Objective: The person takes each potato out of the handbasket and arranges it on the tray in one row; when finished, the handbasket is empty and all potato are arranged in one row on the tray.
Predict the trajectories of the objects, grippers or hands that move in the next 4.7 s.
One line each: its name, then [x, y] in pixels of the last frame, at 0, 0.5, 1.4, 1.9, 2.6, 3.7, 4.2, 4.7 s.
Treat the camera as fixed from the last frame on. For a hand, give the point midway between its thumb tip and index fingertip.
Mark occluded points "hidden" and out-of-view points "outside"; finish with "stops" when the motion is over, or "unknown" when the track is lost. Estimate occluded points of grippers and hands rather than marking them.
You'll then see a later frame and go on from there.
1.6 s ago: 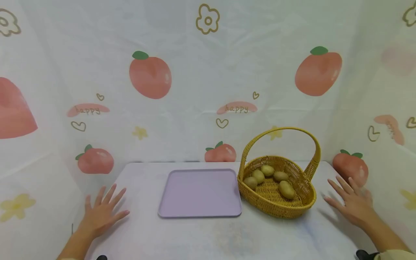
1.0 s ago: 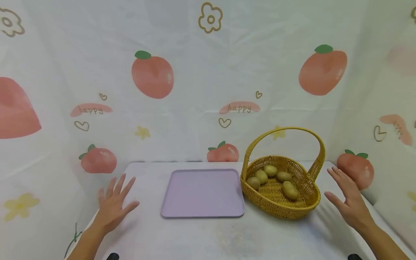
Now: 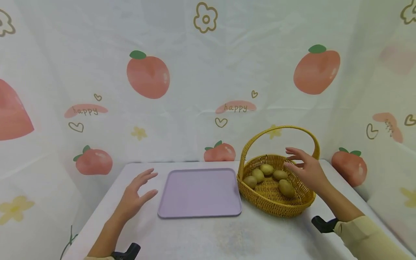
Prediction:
yellow-brown potato: [266, 170] [266, 170] [264, 169] [266, 168] [270, 166] [236, 183] [207, 192] [185, 195]
left hand: [153, 184] [159, 188] [163, 203] stops
right hand: [285, 156] [269, 157] [263, 171] [263, 169] [265, 166] [232, 186] [202, 195] [179, 198]

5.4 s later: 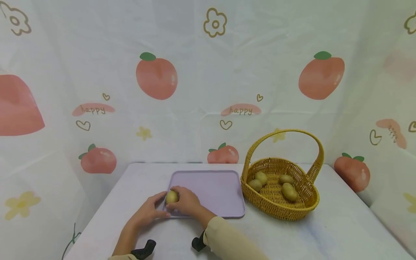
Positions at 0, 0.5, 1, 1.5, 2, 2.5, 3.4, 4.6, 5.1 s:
yellow-brown potato: [261, 178] [261, 178] [261, 178] [261, 178] [261, 178] [261, 178] [261, 178] [261, 177] [249, 184]
right hand: [166, 200] [174, 199] [190, 192] [216, 182] [247, 181] [257, 171] [254, 179] [257, 180] [245, 186]

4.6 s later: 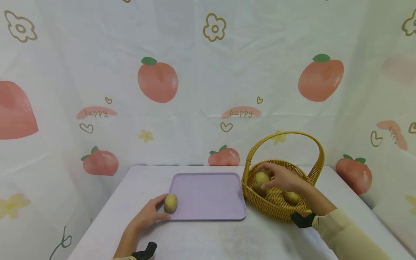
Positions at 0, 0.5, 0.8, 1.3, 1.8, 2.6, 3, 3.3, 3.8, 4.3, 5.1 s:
yellow-brown potato: [262, 178] [250, 186] [237, 190] [216, 200] [194, 205] [184, 202] stops
right hand: [258, 181] [245, 187] [231, 190] [210, 202] [189, 207] [179, 203] [179, 202] [186, 200] [207, 196] [235, 189] [255, 180]

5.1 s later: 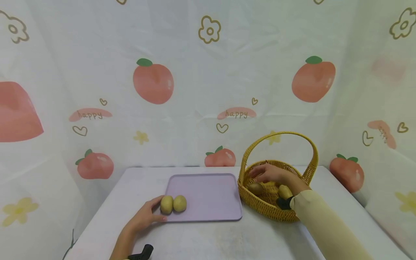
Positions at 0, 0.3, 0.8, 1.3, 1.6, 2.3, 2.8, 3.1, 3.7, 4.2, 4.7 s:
yellow-brown potato: [255, 188] [255, 188] [256, 187] [261, 183] [262, 184] [234, 194] [215, 201] [204, 201] [193, 203] stops
right hand: [251, 180] [251, 190] [253, 190] [257, 185] [256, 186] [226, 199] [209, 205] [198, 204] [187, 205] [196, 204] [210, 196]

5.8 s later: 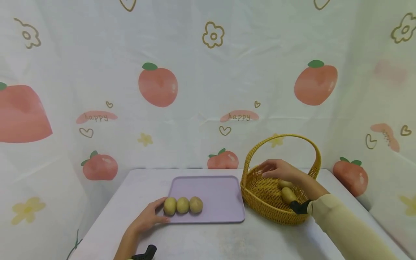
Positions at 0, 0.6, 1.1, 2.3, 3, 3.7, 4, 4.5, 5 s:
yellow-brown potato: [285, 184] [283, 183] [282, 182] [271, 172] [247, 184] [218, 199] [210, 203] stops
right hand: [260, 172] [271, 172] [272, 185] [264, 174] [242, 187] [213, 202] [204, 206] [204, 205] [217, 197]

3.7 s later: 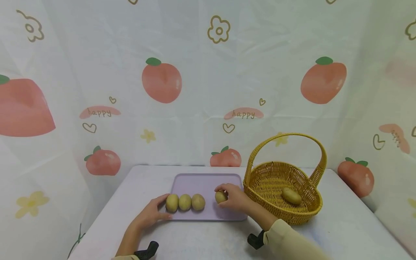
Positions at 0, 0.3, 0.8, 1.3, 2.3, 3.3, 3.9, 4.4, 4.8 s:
yellow-brown potato: [221, 197] [212, 201] stops
yellow-brown potato: [291, 196] [291, 196] [291, 196] [291, 196] [291, 196] [290, 195] [284, 189] [272, 189] [257, 192]
right hand: [215, 200] [206, 204] [206, 203] [220, 195] [268, 186] [283, 200] [277, 191] [266, 187] [251, 192]

